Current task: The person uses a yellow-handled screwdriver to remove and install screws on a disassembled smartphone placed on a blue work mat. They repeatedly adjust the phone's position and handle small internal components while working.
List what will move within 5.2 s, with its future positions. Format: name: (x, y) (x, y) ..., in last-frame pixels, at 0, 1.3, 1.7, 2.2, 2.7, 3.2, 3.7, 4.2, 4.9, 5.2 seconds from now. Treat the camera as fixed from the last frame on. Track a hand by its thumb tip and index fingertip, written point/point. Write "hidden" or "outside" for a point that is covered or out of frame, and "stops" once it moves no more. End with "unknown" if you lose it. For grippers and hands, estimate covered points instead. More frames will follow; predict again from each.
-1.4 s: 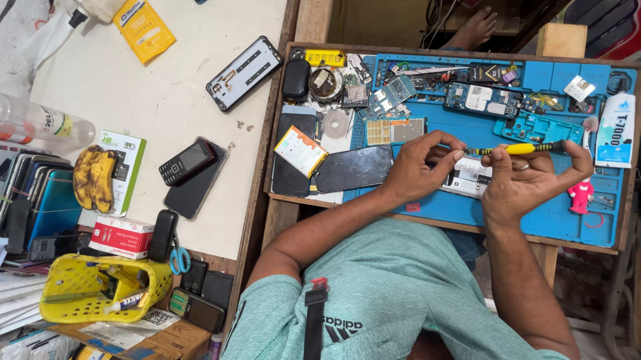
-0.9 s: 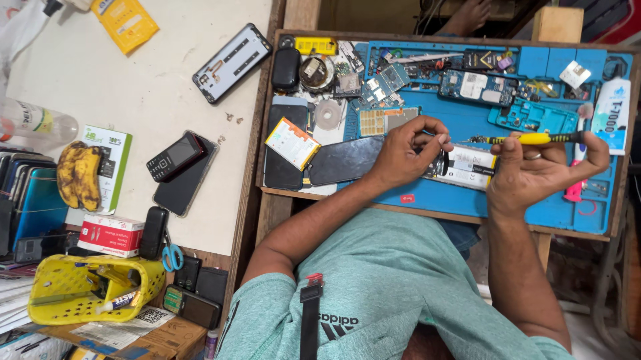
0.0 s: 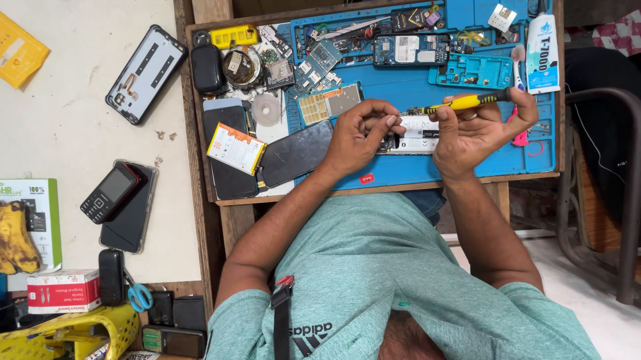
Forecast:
yellow-handled screwdriver: (462, 103) (449, 105) (448, 106) (440, 107) (435, 111) (434, 114) (433, 116) (432, 117) (441, 107) (443, 109)
right hand: (445, 105)/(506, 96) (462, 107)/(531, 95) (453, 112)/(526, 98) (455, 104)/(520, 88) (448, 107)/(507, 89) (452, 106)/(497, 88) (450, 109)/(496, 91) (447, 113)/(501, 94) (425, 108)/(479, 97) (426, 110)/(478, 101)

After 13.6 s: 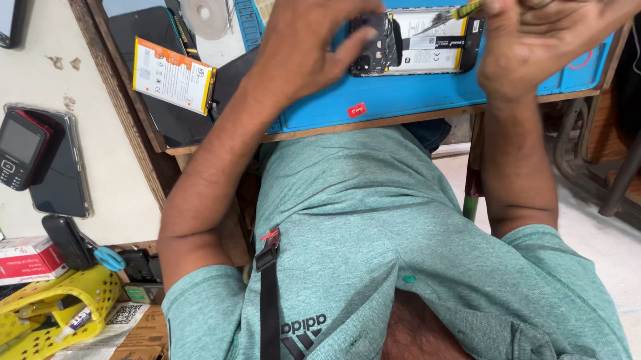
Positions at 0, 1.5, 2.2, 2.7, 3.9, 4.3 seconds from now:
yellow-handled screwdriver: (469, 8) (397, 11) (400, 13) (398, 16) (411, 5) (408, 13)
disassembled smartphone with white battery: (419, 42) (394, 42) (394, 43) (393, 43) (401, 37) (395, 40)
left hand: (362, 38)/(367, 13) (368, 59)/(362, 32) (371, 61)/(365, 34) (369, 60)/(363, 33) (375, 63)/(369, 24) (373, 66)/(368, 25)
right hand: (502, 2)/outside (387, 19)/outside (389, 31)/outside (386, 29)/outside stops

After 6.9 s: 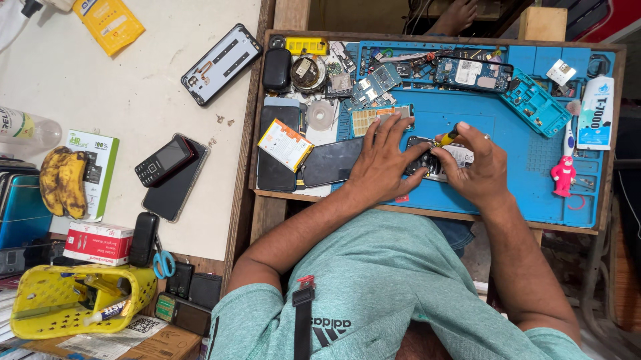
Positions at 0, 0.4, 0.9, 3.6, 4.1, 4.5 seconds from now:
yellow-handled screwdriver: (446, 140) (448, 139) (447, 144) hidden (508, 124) (509, 130)
disassembled smartphone with white battery: (440, 160) (440, 160) (439, 162) (459, 166) stops
left hand: (423, 173)/(423, 146) (423, 171)/(422, 146) (421, 173)/(421, 143) (441, 167)/(440, 146) (448, 141)/(447, 133) (447, 145)/(444, 139)
right hand: (433, 151)/(460, 126) (429, 153)/(464, 127) (430, 151)/(462, 129) (505, 132)/(562, 130) (479, 130)/(559, 114) (479, 133)/(553, 118)

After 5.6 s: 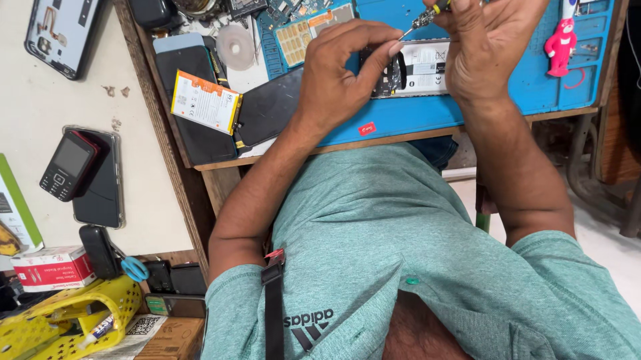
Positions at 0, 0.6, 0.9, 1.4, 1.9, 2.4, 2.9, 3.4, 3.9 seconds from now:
yellow-handled screwdriver: (441, 5) (434, 17) (430, 18) outside stops
right hand: outside (459, 4)/outside (446, 8)/outside (436, 3)/outside outside (430, 7)/outside (427, 9)/outside (429, 6)/outside (433, 6)/outside

